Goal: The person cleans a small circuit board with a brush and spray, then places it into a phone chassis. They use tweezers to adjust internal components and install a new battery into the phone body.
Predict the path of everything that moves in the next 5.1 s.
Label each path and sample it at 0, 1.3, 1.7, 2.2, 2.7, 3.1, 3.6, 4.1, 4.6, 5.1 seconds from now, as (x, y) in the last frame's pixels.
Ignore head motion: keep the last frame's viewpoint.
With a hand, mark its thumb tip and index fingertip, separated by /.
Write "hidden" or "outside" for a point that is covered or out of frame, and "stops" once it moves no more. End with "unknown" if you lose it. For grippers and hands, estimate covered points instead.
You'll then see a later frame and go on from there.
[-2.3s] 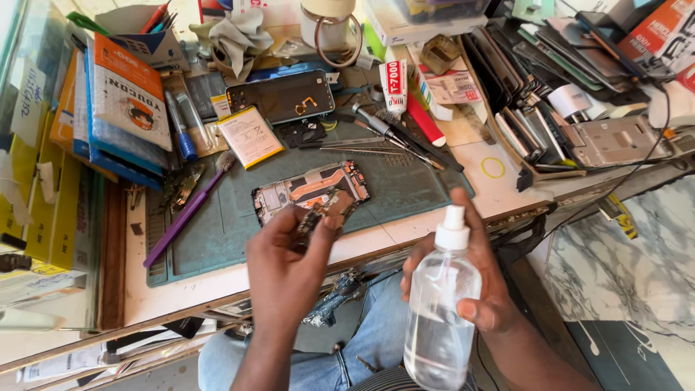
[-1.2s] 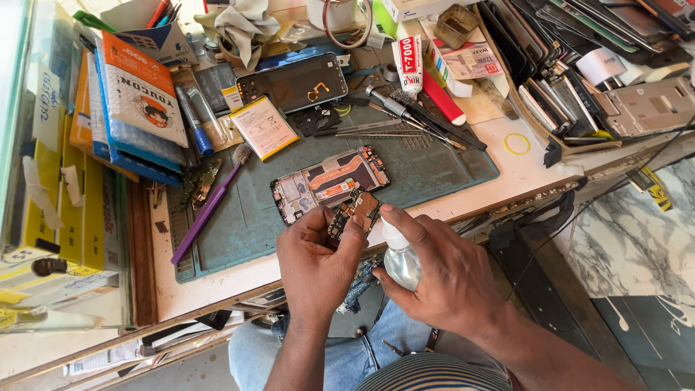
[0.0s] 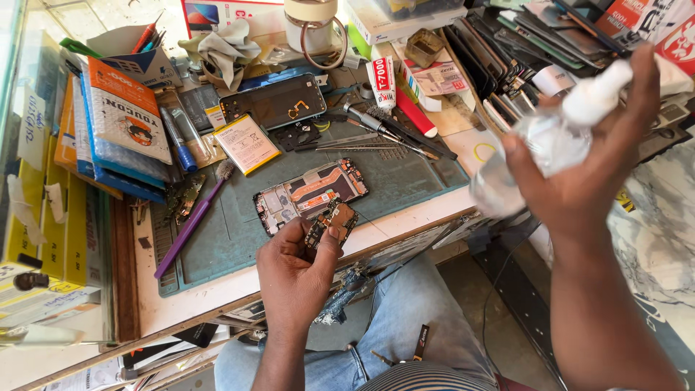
clear spray bottle: (540, 150) (477, 74) stops
small copper-shielded circuit board: (333, 223) (333, 227) (312, 263) (275, 284) (308, 282) stops
purple toothbrush: (192, 223) (192, 223) (192, 223) (210, 184) (416, 214) (374, 243) (361, 237) (355, 236) (355, 226) (360, 224)
left hand: (332, 228)/(334, 232) (335, 232)/(327, 245) (313, 272)/(315, 278) (272, 293)/(284, 293) (304, 292)/(315, 293) stops
right hand: (518, 142)/(634, 81) (391, 112)/(387, 95) (243, 174)/(230, 171) (245, 171)/(239, 161) (431, 196)/(408, 168) (361, 255)/(343, 250) (357, 266)/(338, 276) (349, 270)/(333, 282) (357, 254)/(335, 275) (355, 259)/(338, 272)

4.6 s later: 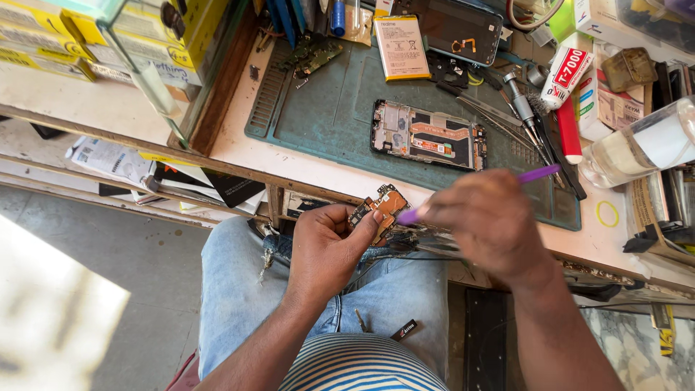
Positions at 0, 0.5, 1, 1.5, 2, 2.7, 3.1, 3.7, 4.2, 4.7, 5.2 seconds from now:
small copper-shielded circuit board: (381, 211) (383, 211) (384, 210) (385, 211) (383, 210) (383, 209) (387, 209) (385, 210) (384, 210) (382, 210) (402, 227)
purple toothbrush: (478, 193) (485, 195) (488, 198) (477, 206) (470, 212) (470, 212) (480, 206) (470, 215) (476, 211) (476, 205) (520, 218)
left hand: (378, 212)/(380, 225) (378, 214)/(379, 227) (379, 215)/(380, 228) (378, 216)/(378, 229) (377, 216)/(378, 228) (376, 216)/(378, 228) (379, 214)/(382, 227) (380, 214)/(383, 224) (378, 215)/(382, 223) (376, 215)/(381, 227) (393, 228)/(399, 239)
right hand: (449, 219)/(422, 222) (444, 222)/(427, 222) (451, 222)/(430, 218) (440, 228)/(422, 224) (446, 229)/(424, 224) (447, 227)/(422, 223) (444, 232)/(423, 227) (438, 235)/(419, 229) (441, 234)/(424, 227) (443, 230)/(423, 225) (495, 217)/(500, 212)

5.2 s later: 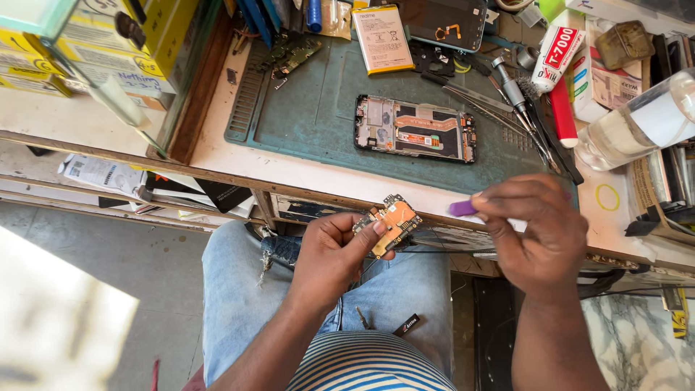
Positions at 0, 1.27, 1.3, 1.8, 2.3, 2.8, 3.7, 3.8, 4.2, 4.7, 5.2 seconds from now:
small copper-shielded circuit board: (391, 223) (393, 221) (392, 220) (393, 221) (395, 222) (394, 221) (418, 227) (425, 228) (423, 230) (418, 232) (417, 233)
purple toothbrush: (505, 206) (477, 219) (485, 213) (488, 212) (481, 217) (475, 221) (536, 263) (530, 260) (518, 254) (512, 252) (512, 252)
left hand: (381, 224)/(389, 234) (386, 226)/(392, 232) (385, 226)/(392, 229) (387, 227)/(393, 231) (389, 229)/(392, 235) (388, 226)/(393, 231) (408, 232)/(417, 230) (414, 234)/(424, 230) (414, 237)/(422, 233) (408, 237)/(421, 234) (407, 237)/(417, 237)
right hand: (482, 206)/(485, 201) (443, 248)/(426, 244) (447, 246)/(428, 241) (450, 242)/(432, 241) (448, 239)/(434, 235) (450, 241)/(434, 239) (479, 252)/(479, 216) (476, 243)/(469, 221) (466, 236)/(461, 229) (458, 236)/(454, 231) (456, 238)/(452, 233)

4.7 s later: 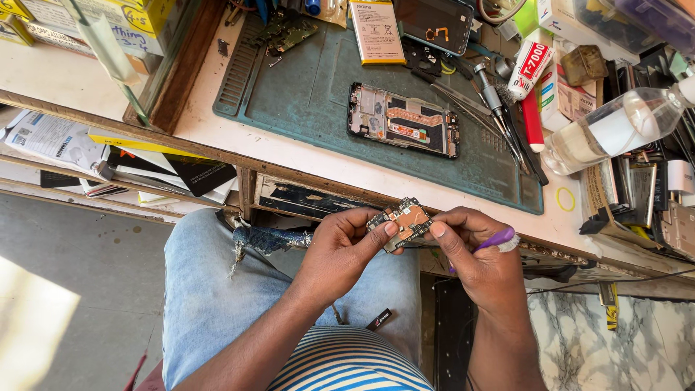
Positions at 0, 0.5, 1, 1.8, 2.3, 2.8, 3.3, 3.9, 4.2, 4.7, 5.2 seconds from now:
small copper-shielded circuit board: (403, 223) (401, 224) (401, 222) (308, 77) (295, 78) (293, 84) stops
purple toothbrush: (486, 245) (487, 245) (488, 243) (531, 216) (528, 189) (416, 93) (439, 92) (427, 106) (432, 104) (430, 92) (462, 68)
thin orange flex cable strip: hidden hidden hidden hidden hidden hidden hidden hidden hidden (406, 111) (424, 109)
left hand: (393, 227)/(404, 225) (392, 228)/(400, 229) (393, 227)/(400, 226) (308, 71)/(286, 60) (297, 73)/(253, 59) (338, 107)/(315, 84) (378, 104)/(368, 98) (380, 121)/(365, 119) (381, 120)/(374, 112) (384, 135)/(384, 120) (382, 148)/(388, 111)
right hand: (438, 229)/(434, 225) (436, 231)/(432, 227) (434, 231)/(431, 226) (456, 209)/(458, 191) (456, 183)/(454, 169) (411, 117)/(392, 97) (410, 114)/(403, 95) (421, 115)/(399, 97) (413, 118)/(404, 102) (415, 121)/(403, 103) (443, 107)/(417, 73)

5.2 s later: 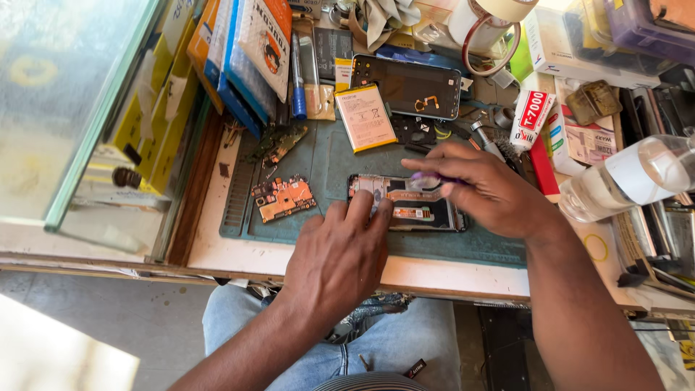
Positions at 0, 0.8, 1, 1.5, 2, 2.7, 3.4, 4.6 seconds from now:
clear spray bottle: (630, 178) (630, 178) (630, 178) (630, 178) (630, 178) (630, 178) (630, 178) (470, 273)
purple toothbrush: (440, 180) (478, 173) (527, 211) (558, 263) stops
thin orange flex cable strip: (418, 193) (458, 184) (468, 181) stops
left hand: (379, 240)/(381, 202) (389, 237)/(386, 200) (390, 235)/(379, 196) (390, 240)/(384, 201) (389, 239)/(383, 198) (390, 243)/(380, 207) (385, 244)/(382, 211) (381, 257)/(380, 231)
right hand: (436, 192)/(404, 166) (456, 193)/(448, 168) (498, 222)/(496, 194) (589, 212)/(618, 196) (420, 242)/(416, 215) (406, 239)/(398, 213) (640, 194)/outside (434, 282)/(436, 157)

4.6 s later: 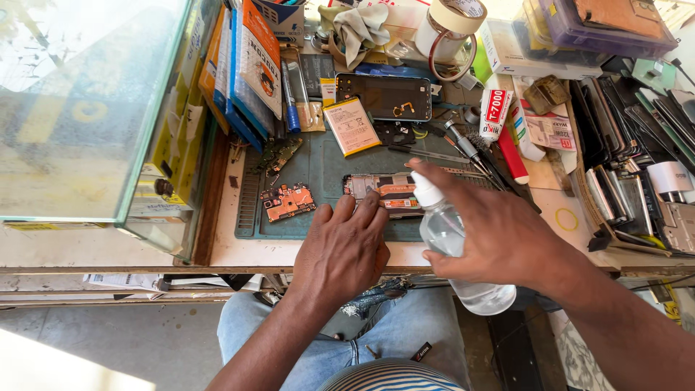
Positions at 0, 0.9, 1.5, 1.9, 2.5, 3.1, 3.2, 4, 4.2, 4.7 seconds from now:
clear spray bottle: (456, 248) (447, 251) (514, 222) (595, 165) (589, 162) stops
purple toothbrush: (516, 220) (516, 220) (516, 220) (516, 220) (508, 219) (421, 189) (431, 186) (431, 186) (426, 187) (428, 197)
left hand: (377, 244)/(374, 221) (380, 243)/(376, 220) (375, 239)/(373, 211) (375, 237)/(375, 208) (384, 238)/(376, 206) (386, 238)/(374, 215) stops
right hand: (425, 259)/(413, 150) (402, 245)/(392, 166) (480, 216)/(527, 126) (570, 157)/outside (486, 227)/(495, 211) (418, 195)/(409, 182) (426, 194)/(423, 185) (426, 193)/(424, 185) (428, 194)/(425, 185) (433, 203)/(433, 196)

